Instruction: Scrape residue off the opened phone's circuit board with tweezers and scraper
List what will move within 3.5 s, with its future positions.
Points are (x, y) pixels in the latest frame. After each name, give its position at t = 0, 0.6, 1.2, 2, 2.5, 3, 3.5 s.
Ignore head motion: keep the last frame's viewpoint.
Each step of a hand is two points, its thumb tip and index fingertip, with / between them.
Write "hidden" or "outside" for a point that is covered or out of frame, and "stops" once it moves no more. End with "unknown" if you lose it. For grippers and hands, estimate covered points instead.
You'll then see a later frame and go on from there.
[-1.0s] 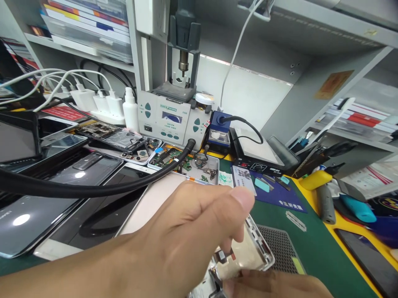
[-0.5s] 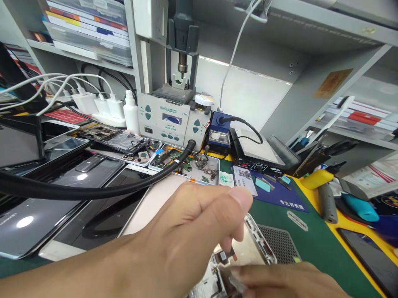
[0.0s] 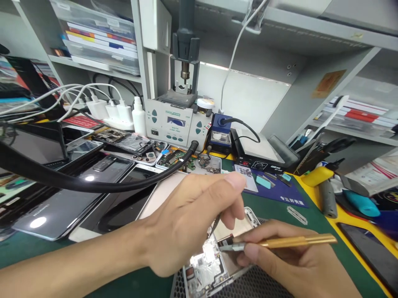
gold-handled scraper knife: hidden (276, 236) (277, 230) (277, 222) (276, 220) stops
left hand: (244, 173)/(242, 226) (247, 163)/(250, 143) (200, 267)/(204, 277) (206, 257)/(201, 270) (207, 256)/(202, 271) (220, 266)/(202, 280) (230, 268)/(212, 276)

